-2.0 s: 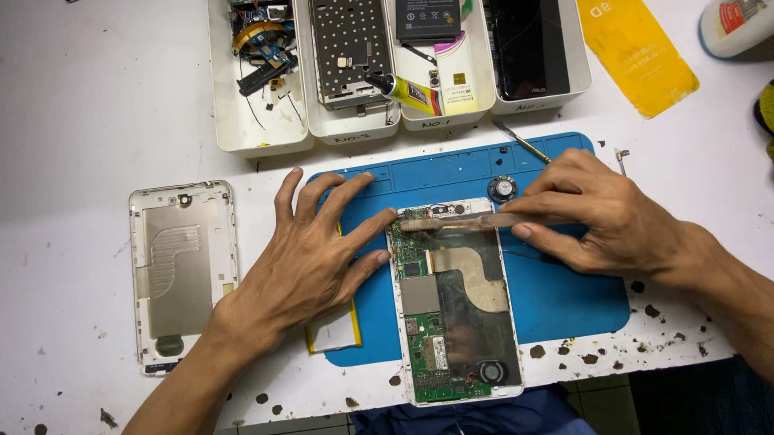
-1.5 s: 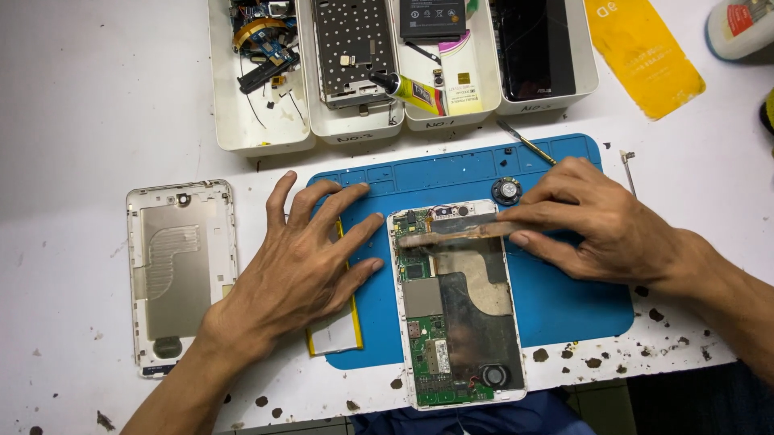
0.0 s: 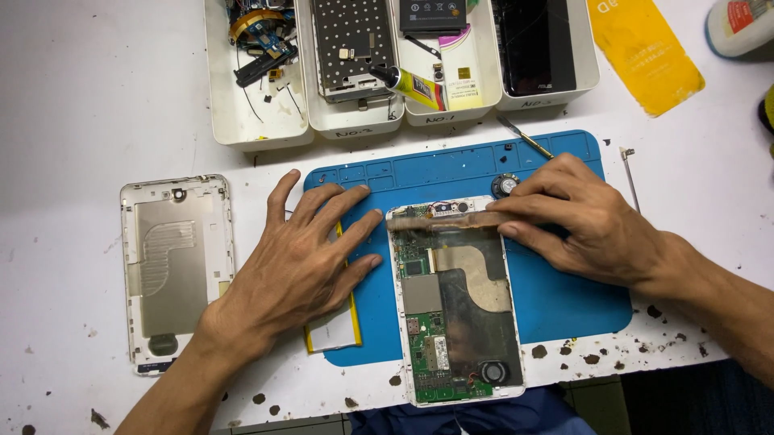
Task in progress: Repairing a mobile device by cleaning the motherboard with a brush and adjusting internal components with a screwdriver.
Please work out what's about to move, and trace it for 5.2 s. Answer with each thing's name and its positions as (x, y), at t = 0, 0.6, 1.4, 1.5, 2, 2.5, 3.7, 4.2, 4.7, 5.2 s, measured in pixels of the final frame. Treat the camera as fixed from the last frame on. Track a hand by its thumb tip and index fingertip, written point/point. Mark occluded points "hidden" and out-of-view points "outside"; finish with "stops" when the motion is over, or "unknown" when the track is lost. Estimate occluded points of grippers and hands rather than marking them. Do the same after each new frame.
worn orange toothbrush: (486, 219) (500, 218) (498, 211) (501, 210) (500, 203) (502, 201) (508, 196) (498, 212) (503, 207) (495, 213)
right hand: (505, 235)/(494, 206) (524, 228)/(511, 199) (519, 221)/(506, 194) (521, 223)/(510, 196) (521, 218)/(510, 188) (521, 217)/(511, 188) (530, 209)/(523, 179) (519, 223)/(509, 193) (522, 221)/(511, 192) (517, 228)/(503, 200)

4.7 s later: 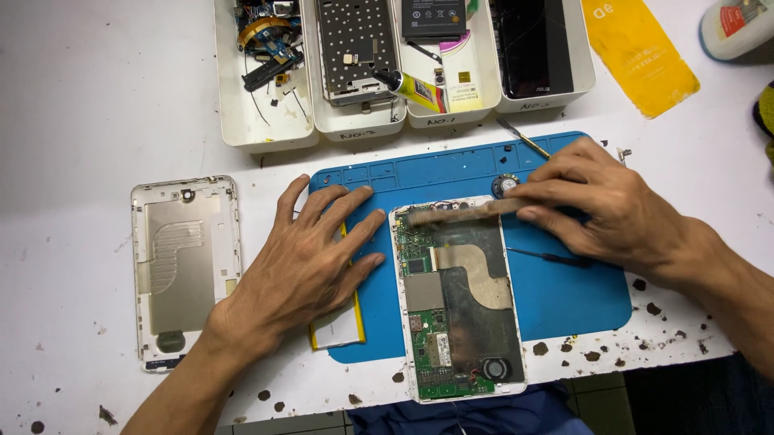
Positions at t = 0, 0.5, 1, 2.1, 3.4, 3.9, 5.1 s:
worn orange toothbrush: (503, 207) (495, 213) (483, 237) (486, 224) (496, 209) (497, 201) (504, 193)
left hand: (381, 258)/(382, 214) (382, 258)/(381, 215) (381, 258)/(379, 216) (368, 244)/(377, 217) stops
right hand: (522, 220)/(512, 192) (517, 227)/(503, 200) (504, 246)/(488, 218) (507, 239)/(493, 211) (519, 223)/(507, 194) (517, 218)/(507, 187) (521, 211)/(512, 181)

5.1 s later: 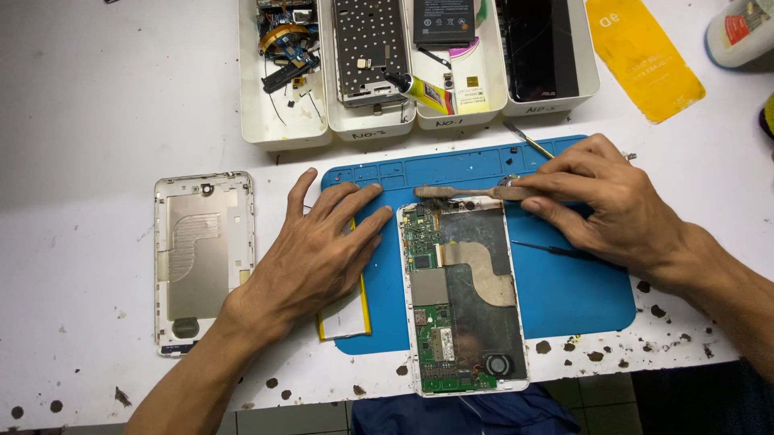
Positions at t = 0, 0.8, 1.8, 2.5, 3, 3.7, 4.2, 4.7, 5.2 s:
worn orange toothbrush: (510, 193) (499, 223) (492, 243) (501, 212) (507, 205) (509, 210) (513, 204) (518, 190) (512, 196)
right hand: (527, 212)/(519, 182) (519, 241)/(506, 212) (513, 252)/(500, 223) (521, 227)/(510, 198) (525, 217)/(514, 189) (530, 219)/(518, 192) (533, 216)/(521, 188) (537, 206)/(529, 178) (528, 210)/(521, 179)

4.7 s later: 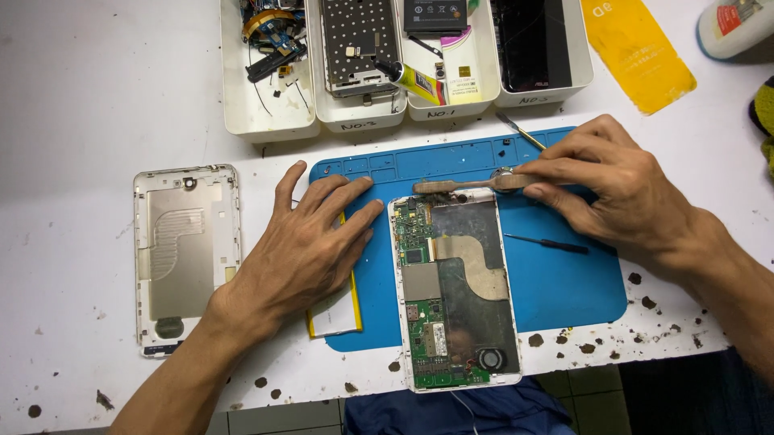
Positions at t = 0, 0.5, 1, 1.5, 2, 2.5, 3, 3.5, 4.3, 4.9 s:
worn orange toothbrush: (510, 182) (504, 189) (498, 203) (499, 209) (518, 197) (600, 323) (557, 363) (592, 341) (496, 136) (479, 170)
opened tablet with green motherboard: (455, 290) (455, 290) (455, 290) (455, 290) (455, 290) (456, 290) (458, 290) (463, 285) (412, 245) (409, 258)
left hand: (370, 231)/(380, 205) (371, 233)/(381, 203) (371, 231)/(381, 204) (371, 232)/(381, 204) (370, 230)/(380, 203) (411, 257)/(420, 188) (422, 287)/(433, 191) (427, 305)/(401, 218) (366, 325)/(292, 240) (352, 331)/(298, 253)
right hand: (529, 198)/(521, 170) (520, 203)/(513, 172) (519, 212)/(508, 184) (521, 223)/(509, 193) (546, 209)/(532, 184) (557, 369)/(560, 349) (522, 407)/(540, 354) (540, 383)/(564, 383) (503, 204)/(526, 187) (489, 213)/(514, 195)

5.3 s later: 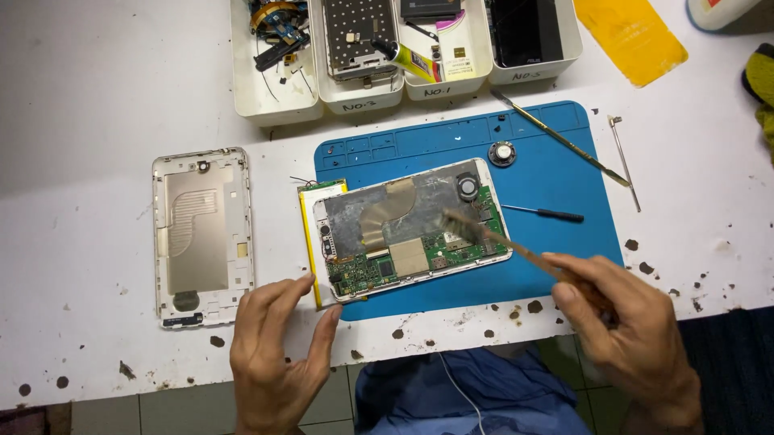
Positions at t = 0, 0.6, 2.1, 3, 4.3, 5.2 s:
worn orange toothbrush: (536, 260) (504, 288) (491, 297) (503, 287) stops
left hand: (339, 308)/(309, 273) (407, 315)/(398, 268) stops
right hand: (556, 290)/(550, 258) (535, 313)/(531, 283) (520, 326)/(516, 295) (530, 319)/(530, 290) (533, 311)/(531, 284) (535, 310)/(533, 285)

